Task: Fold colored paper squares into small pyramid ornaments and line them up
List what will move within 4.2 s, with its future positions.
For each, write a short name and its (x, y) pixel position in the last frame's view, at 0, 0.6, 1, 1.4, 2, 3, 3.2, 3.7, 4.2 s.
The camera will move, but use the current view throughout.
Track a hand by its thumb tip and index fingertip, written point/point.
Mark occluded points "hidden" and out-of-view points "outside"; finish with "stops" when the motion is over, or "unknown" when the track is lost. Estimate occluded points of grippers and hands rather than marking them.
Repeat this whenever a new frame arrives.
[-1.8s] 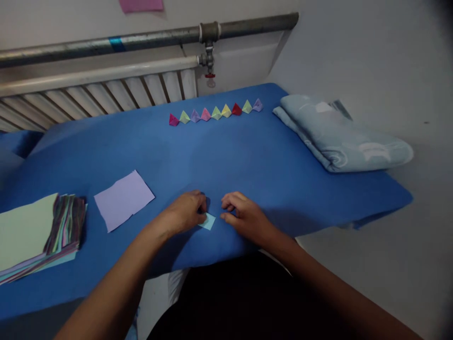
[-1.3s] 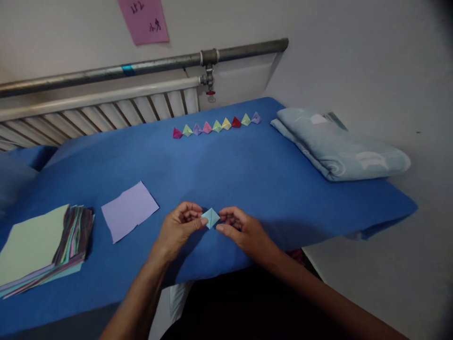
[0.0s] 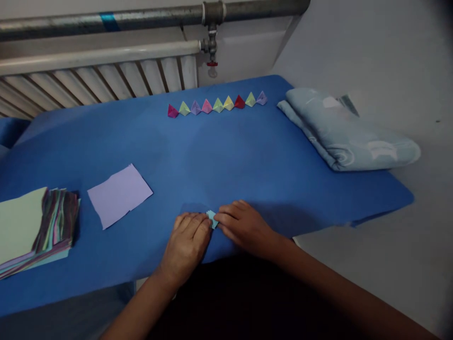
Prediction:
left hand: (208, 227)/(214, 222) (207, 222)/(209, 219) (207, 216)/(208, 219) (205, 217)/(204, 221) (206, 216)/(202, 222) (206, 220)/(210, 211) (206, 230)/(216, 219) (194, 239)/(209, 223) (209, 219)/(210, 215)
right hand: (222, 223)/(214, 220) (220, 216)/(218, 218) (218, 215)/(218, 217) (217, 214)/(219, 217) (213, 214)/(221, 217) (221, 212)/(223, 215) stops

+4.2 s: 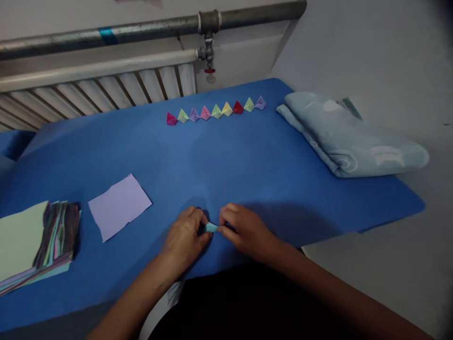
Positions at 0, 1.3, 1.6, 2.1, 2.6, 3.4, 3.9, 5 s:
light blue origami paper pyramid: (212, 227) (200, 166) (202, 169) (200, 170) (200, 170) (198, 170) (199, 170) (200, 177)
left hand: (207, 230)/(208, 226) (197, 168)/(199, 168) (195, 171)/(198, 171) (198, 167)/(199, 169) (195, 165)/(197, 169) (187, 166)/(192, 165) (189, 169)/(197, 169) (196, 172)/(198, 165)
right hand: (221, 225)/(223, 229) (207, 164)/(200, 163) (205, 166)/(200, 164) (203, 170)/(200, 171) (205, 169)/(201, 171) (213, 169)/(211, 173) (211, 171)/(204, 173) (203, 173)/(201, 175)

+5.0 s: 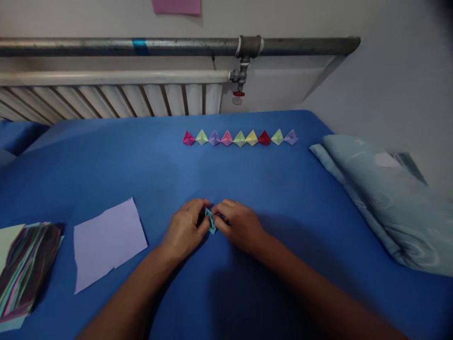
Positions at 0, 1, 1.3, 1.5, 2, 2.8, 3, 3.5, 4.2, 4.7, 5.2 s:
light blue origami paper pyramid: (211, 221) (208, 221) (208, 222) (210, 220) (207, 220) (203, 229) (203, 231) (206, 228) stops
left hand: (207, 215)/(210, 205) (201, 212)/(203, 218) (201, 211)/(202, 219) (203, 215)/(203, 214) (200, 208)/(211, 200) (196, 221)/(204, 217) (198, 229)/(202, 223) (202, 225)/(206, 220) (201, 217)/(202, 222) stops
right hand: (215, 217)/(211, 217) (212, 211)/(214, 217) (211, 212)/(213, 217) (220, 210)/(215, 206) (213, 234)/(207, 228) (215, 231)/(212, 226) (209, 233)/(208, 224) (209, 227)/(208, 225) (212, 221)/(212, 224) (211, 218)/(212, 224) (211, 217)/(209, 219)

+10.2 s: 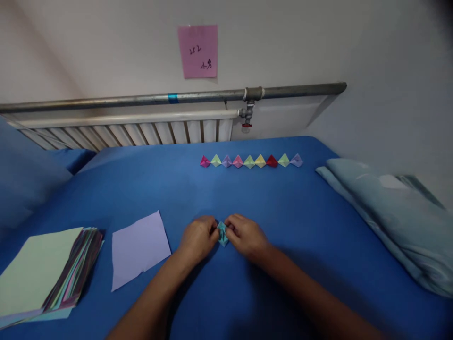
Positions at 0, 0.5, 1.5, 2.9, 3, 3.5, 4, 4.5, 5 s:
light blue origami paper pyramid: (222, 233) (222, 234) (222, 234) (195, 181) (189, 166) (195, 163) stops
left hand: (217, 229)/(216, 233) (217, 230)/(217, 233) (208, 225)/(211, 223) (192, 186)/(190, 188) (188, 172)/(186, 175) (193, 166)/(193, 167) stops
right hand: (228, 228)/(226, 231) (226, 230)/(227, 233) (236, 244)/(227, 243) (237, 209)/(236, 210) (236, 208)/(235, 210) (237, 208)/(234, 212) stops

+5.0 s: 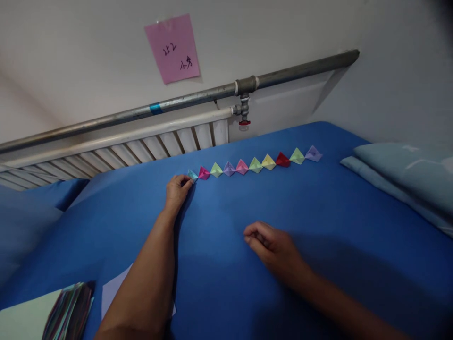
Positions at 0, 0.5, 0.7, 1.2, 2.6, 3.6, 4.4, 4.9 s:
left hand: (191, 180)/(191, 181) (192, 181)/(189, 177) (192, 182)/(189, 177) (192, 182)/(190, 178) (177, 174)/(176, 171) outside unknown
right hand: (249, 235)/(246, 242) (249, 236)/(246, 241) (249, 237)/(246, 242) (249, 237)/(246, 243) (251, 239)/(246, 243) (232, 229)/(228, 232) (229, 231)/(226, 235) (230, 232)/(225, 235)

